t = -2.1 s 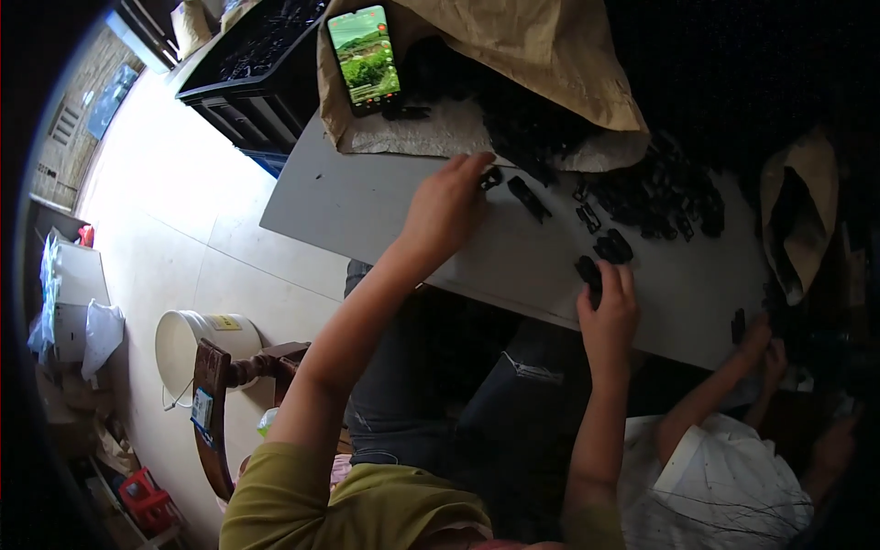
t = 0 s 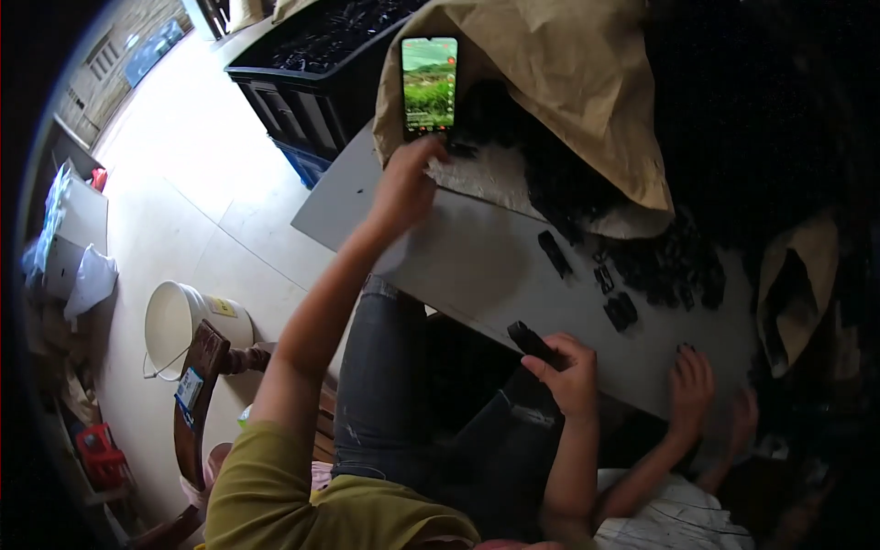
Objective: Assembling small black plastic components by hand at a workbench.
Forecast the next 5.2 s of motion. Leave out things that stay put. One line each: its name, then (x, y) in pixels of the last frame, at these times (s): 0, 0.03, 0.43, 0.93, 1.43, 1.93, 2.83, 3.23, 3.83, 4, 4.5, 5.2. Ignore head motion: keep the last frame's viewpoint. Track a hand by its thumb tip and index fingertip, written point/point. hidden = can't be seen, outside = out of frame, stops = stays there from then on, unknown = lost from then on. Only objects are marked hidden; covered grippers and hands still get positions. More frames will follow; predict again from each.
long black plastic piece: (527, 340) (528, 339) (526, 349) (484, 263) hidden hidden hidden hidden hidden hidden hidden hidden
small black plastic clip: (553, 359) (554, 358) (549, 363) (493, 276) hidden hidden hidden hidden hidden hidden hidden hidden
left hand: (443, 202)/(463, 180) (426, 175)/(445, 154) (518, 304)/(529, 286) (498, 256)/(501, 247) (414, 133)/(434, 100) (518, 235)/(540, 216) (465, 179)/(485, 162) (438, 141)/(451, 108) (453, 161)/(466, 138) (454, 162)/(468, 140) (451, 163)/(466, 141) (458, 162)/(471, 142)
right hand: (524, 359)/(537, 357) (522, 359)/(536, 357) (517, 361)/(538, 356) (606, 329)/(622, 310) (602, 330)/(614, 312) (604, 335)/(617, 313) stops

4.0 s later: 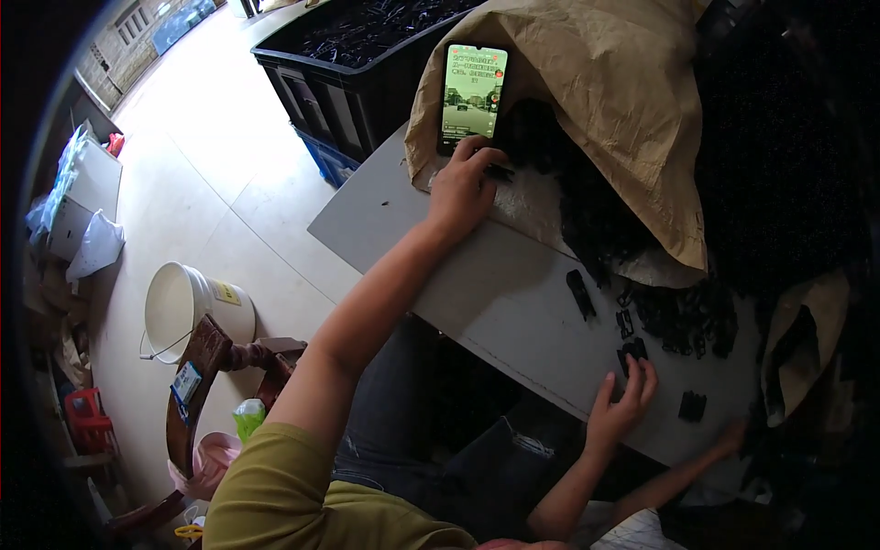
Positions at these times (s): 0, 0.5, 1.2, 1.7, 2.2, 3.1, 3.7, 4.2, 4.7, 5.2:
long black plastic piece: (580, 294) (580, 294) (580, 294) (580, 294) (580, 294) (580, 294) (557, 349) (554, 355) (548, 345) (473, 205)
small black plastic clip: (626, 357) (626, 357) (626, 357) (626, 357) (626, 357) (625, 357) (606, 375) (569, 373) (567, 370) (473, 235)
left hand: (486, 181)/(503, 159) (482, 181)/(501, 160) (490, 181)/(506, 162) (489, 185)/(507, 167) (493, 189)/(512, 174) (549, 270)/(571, 258) (553, 345)/(561, 336) (557, 338)/(552, 335) (549, 356)/(559, 338) (493, 197)/(497, 181)

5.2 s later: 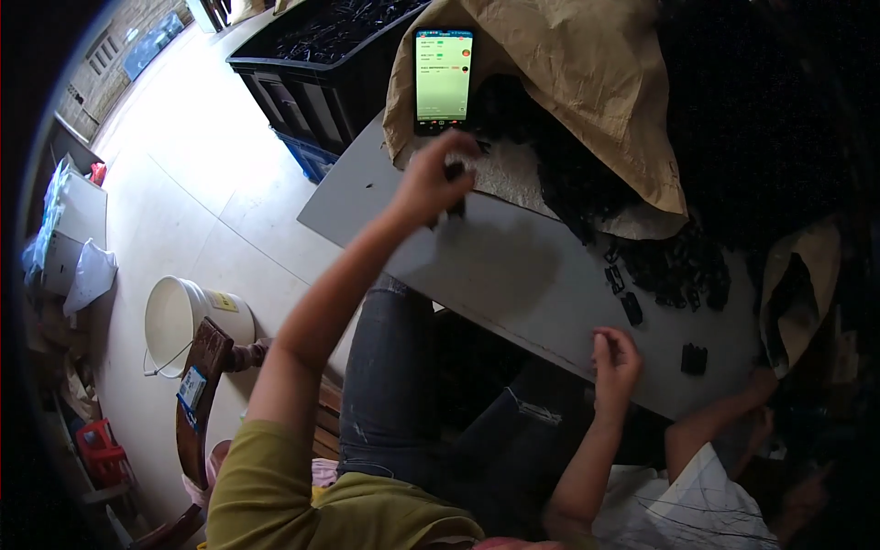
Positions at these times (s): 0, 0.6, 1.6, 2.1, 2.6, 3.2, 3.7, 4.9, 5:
long black plastic piece: (454, 179) (498, 185) hidden hidden hidden hidden hidden hidden hidden
long black plastic piece: hidden hidden (561, 304) (555, 314) (543, 331) hidden hidden hidden hidden
long black plastic piece: hidden hidden hidden hidden hidden hidden (555, 242) (545, 330) (542, 328)
small black plastic clip: (457, 208) (488, 217) hidden hidden hidden hidden hidden hidden hidden
small black plastic clip: (631, 308) (629, 307) (608, 332) (566, 333) (557, 347) hidden hidden hidden hidden
small black plastic clip: (686, 359) (686, 359) (686, 359) (686, 359) (686, 359) (675, 347) (601, 336) (560, 351) (557, 350)
small black plastic clip: (694, 360) (694, 360) (694, 360) (694, 360) (694, 360) (655, 343) (612, 325) (605, 317) (605, 317)
small black plastic clip: (703, 362) (703, 362) (703, 362) (703, 362) (703, 362) (693, 348) (623, 316) (622, 308) (622, 308)
left hand: (472, 170)/(474, 155) (512, 186)/(517, 175) (548, 300)/(563, 293) (551, 309)/(560, 299) (540, 339)/(568, 317) (523, 318)/(546, 307) (544, 244)/(554, 229) (546, 339)/(553, 325) (544, 336)/(549, 322)
right hand: (593, 335)/(592, 329) (627, 312)/(639, 299) (599, 337)/(613, 318) (560, 335)/(568, 310) (540, 354)/(557, 346) (664, 343)/(688, 333) (591, 350)/(611, 328) (542, 355)/(556, 360) (542, 354)/(555, 358)

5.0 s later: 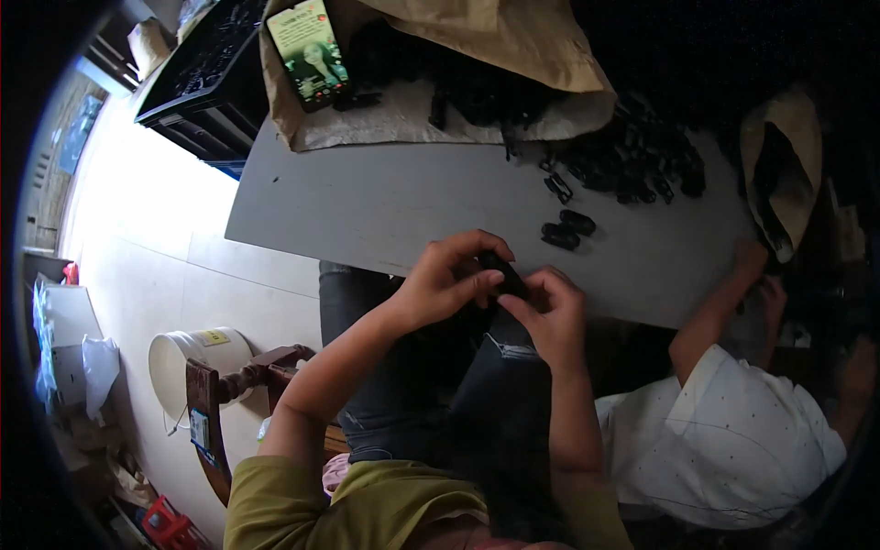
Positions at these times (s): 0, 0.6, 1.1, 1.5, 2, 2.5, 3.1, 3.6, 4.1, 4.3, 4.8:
long black plastic piece: (439, 110) (439, 110) (412, 125) (454, 189) (476, 225) (488, 233) (340, 123) hidden hidden hidden hidden
long black plastic piece: (357, 102) (357, 102) (357, 102) (357, 102) (357, 102) (357, 102) (357, 102) (383, 129) (410, 158) (442, 167) (497, 230)
small black plastic clip: (560, 236) (559, 238) (556, 244) (541, 244) (514, 243) (512, 249) (347, 153) hidden hidden hidden hidden
small black plastic clip: (577, 223) (577, 223) (577, 223) (577, 223) (577, 223) (577, 223) (586, 225) (579, 232) (577, 234) (585, 239) (564, 239)
left hand: (496, 274)/(499, 258) (397, 109)/(402, 81) (439, 153)/(445, 144) (449, 195)/(454, 175) (489, 228)/(488, 212) (493, 240)/(496, 219) (349, 122)/(355, 86) (374, 122)/(374, 111) (402, 166)/(403, 146) (421, 179)/(423, 159) (494, 224)/(495, 211)
right hand: (504, 294)/(522, 294) (570, 255)/(579, 238) (565, 260)/(571, 245) (544, 257)/(549, 229) (519, 260)/(522, 231) (517, 251)/(525, 227) (606, 231)/(606, 224) (578, 235)/(585, 218) (573, 238)/(582, 219) (581, 242)/(592, 225) (562, 248)/(574, 228)

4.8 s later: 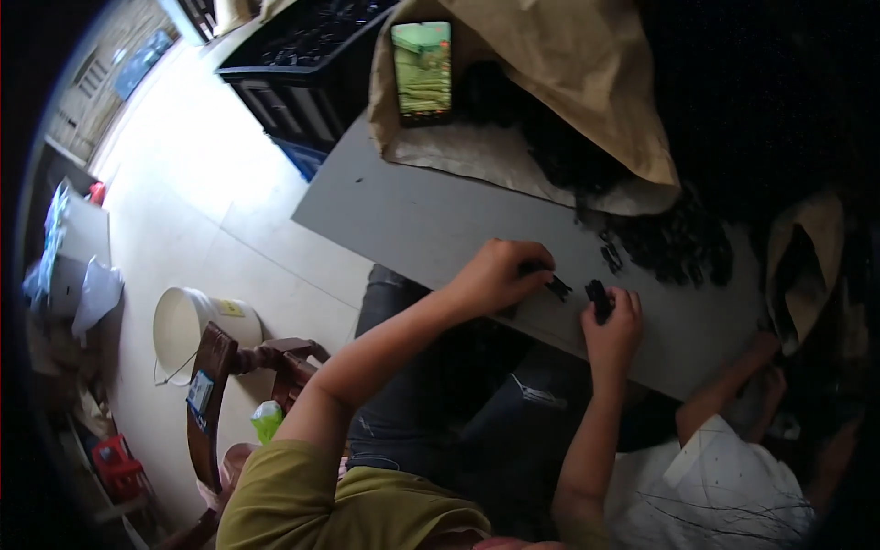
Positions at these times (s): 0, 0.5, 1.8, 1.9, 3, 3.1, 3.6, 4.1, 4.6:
small black plastic clip: (600, 298) (566, 308) hidden hidden hidden hidden hidden hidden hidden
open-frame black plastic clip: (612, 257) (612, 257) (612, 257) (612, 257) (612, 257) (612, 257) (583, 286) (583, 288) hidden
small black plastic clip: hidden hidden hidden hidden (681, 290) (647, 302) (650, 318) (641, 316) (579, 289)
left hand: (545, 273)/(548, 261) (549, 286)/(554, 276) (493, 177)/(521, 157) (510, 194)/(539, 177) (562, 222)/(571, 206) (567, 224)/(573, 207) (531, 282)/(537, 262) (523, 280)/(532, 260) (522, 284)/(531, 263)
right hand: (593, 306)/(608, 290) (557, 311)/(566, 288) (616, 280)/(624, 268) (616, 276)/(625, 264) (674, 288)/(673, 285) (659, 300)/(658, 296) (579, 304)/(590, 280) (633, 322)/(643, 302) (579, 298)/(587, 277)

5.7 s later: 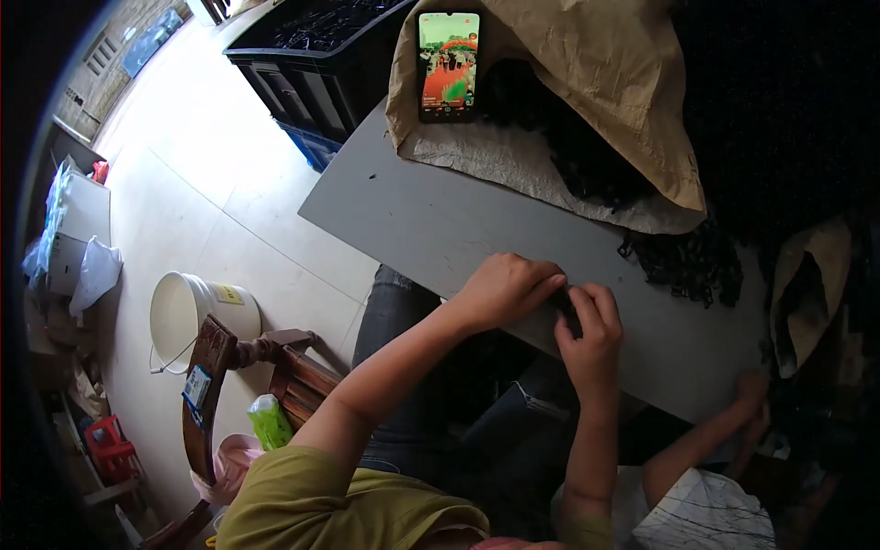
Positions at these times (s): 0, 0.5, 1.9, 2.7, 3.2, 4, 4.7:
small black plastic clip: hidden hidden (614, 316) (592, 315) (592, 315) (592, 315) (591, 335)
handful of long black plastic pieces: hidden hidden (542, 192) (541, 225) (542, 213) (555, 222) (555, 222)
row of black plastic clips: hidden hidden (700, 358) (700, 358) (700, 358) (634, 328) (632, 314)
left hand: (559, 284)/(557, 275) (552, 313)/(575, 277) (582, 249)/(590, 208) (572, 281)/(584, 244) (565, 264)/(576, 228) (538, 221)/(549, 208) (585, 279)/(591, 268)
right hand: (565, 314)/(571, 290) (549, 322)/(559, 315) (611, 306)/(616, 293) (657, 286)/(667, 271) (660, 253)/(669, 244) (601, 323)/(641, 292) (582, 352)/(590, 337)

